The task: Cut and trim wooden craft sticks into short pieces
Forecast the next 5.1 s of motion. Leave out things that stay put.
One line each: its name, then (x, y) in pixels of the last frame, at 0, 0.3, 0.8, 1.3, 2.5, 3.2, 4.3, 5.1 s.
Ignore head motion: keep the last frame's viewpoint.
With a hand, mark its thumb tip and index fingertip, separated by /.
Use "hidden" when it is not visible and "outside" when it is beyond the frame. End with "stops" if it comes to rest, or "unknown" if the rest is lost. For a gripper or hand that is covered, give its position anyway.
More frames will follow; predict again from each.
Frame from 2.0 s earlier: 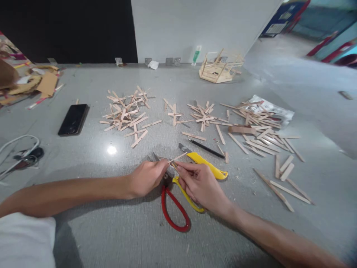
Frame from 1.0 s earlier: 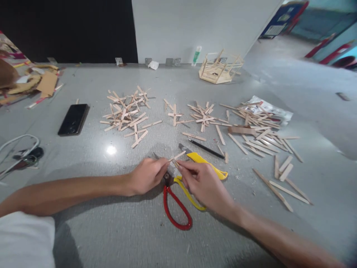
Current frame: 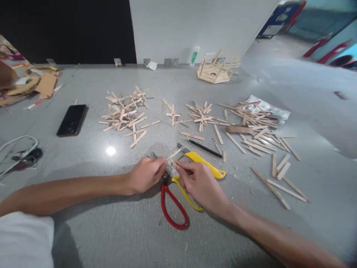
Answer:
flat wooden craft stick: (174, 154) (175, 156) (172, 152) (184, 155) (168, 168) stops
thin metal file: (177, 165) (177, 163) (180, 164) (199, 156) hidden hidden hidden hidden
left hand: (166, 164)/(163, 171) (166, 165)/(165, 171) (165, 161)/(160, 171) (175, 165)/(178, 176) (165, 165)/(156, 175) (165, 166)/(155, 176) stops
right hand: (173, 165)/(173, 180) (172, 163)/(170, 176) (175, 163)/(177, 179) (198, 160)/(195, 160) (188, 172)/(173, 165) (186, 175)/(173, 167) stops

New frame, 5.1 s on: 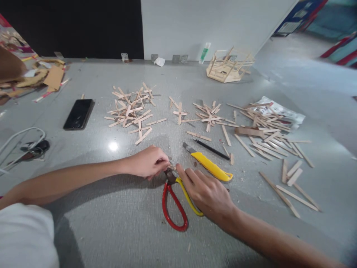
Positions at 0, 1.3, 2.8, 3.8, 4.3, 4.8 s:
left hand: (172, 166)/(157, 174) (172, 172)/(161, 180) (171, 171)/(164, 175) (142, 140)/(142, 141) (141, 122)/(139, 116) (141, 119)/(139, 112)
right hand: (190, 176)/(178, 166) (196, 170)/(183, 160) (177, 170)/(172, 157) (236, 146)/(226, 132) (229, 144)/(222, 138) (228, 145)/(221, 140)

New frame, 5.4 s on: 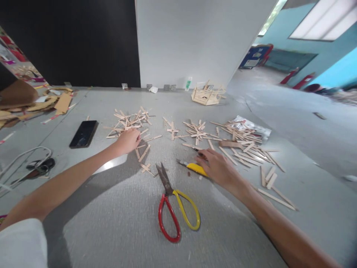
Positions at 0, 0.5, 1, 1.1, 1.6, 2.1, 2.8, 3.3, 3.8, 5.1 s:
scissors with red and yellow handles: (169, 192) (169, 192) (169, 192) (169, 192) (170, 185) (193, 154) (195, 151) stops
yellow utility knife: (196, 168) (203, 171) (203, 171) (203, 171) (203, 171) (209, 156) (218, 166) stops
black pen: (196, 150) (196, 150) (196, 150) (196, 150) (196, 150) (196, 150) (196, 150) (196, 150) (196, 150) (221, 145)
flat wooden craft stick: hidden hidden hidden hidden hidden (140, 84) (168, 137) (182, 165) (182, 163) (171, 181)
right hand: (196, 157)/(195, 155) (234, 150)/(236, 155) (223, 141)/(221, 141) (212, 145)/(208, 145) (169, 189)/(175, 187) (190, 159)/(189, 162) (154, 158)/(143, 152) (175, 130)/(171, 122) (189, 163)/(186, 165) (220, 141)/(215, 137)

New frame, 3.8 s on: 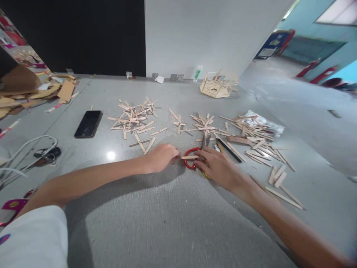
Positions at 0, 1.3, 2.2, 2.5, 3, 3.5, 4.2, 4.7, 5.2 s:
black pen: (230, 150) (235, 141) (188, 162) (182, 161) (184, 164) (181, 165) (185, 157) (179, 160) (177, 159)
flat wooden craft stick: (189, 157) (177, 175) (171, 176) (167, 176) (170, 174) stops
left hand: (177, 158)/(179, 163) (169, 187)/(176, 178) (178, 205)/(174, 182) (178, 206)/(174, 183) (179, 206)/(174, 184) (181, 207)/(175, 184) (181, 209)/(176, 189) (181, 206)/(175, 183) (180, 206)/(174, 182)
right hand: (196, 158)/(192, 159) (230, 136)/(225, 131) (172, 175)/(184, 180) (168, 172)/(180, 181) (169, 169)/(183, 179) (170, 170)/(181, 181) (174, 163)/(189, 174) (170, 170)/(181, 179) (169, 168)/(181, 178)

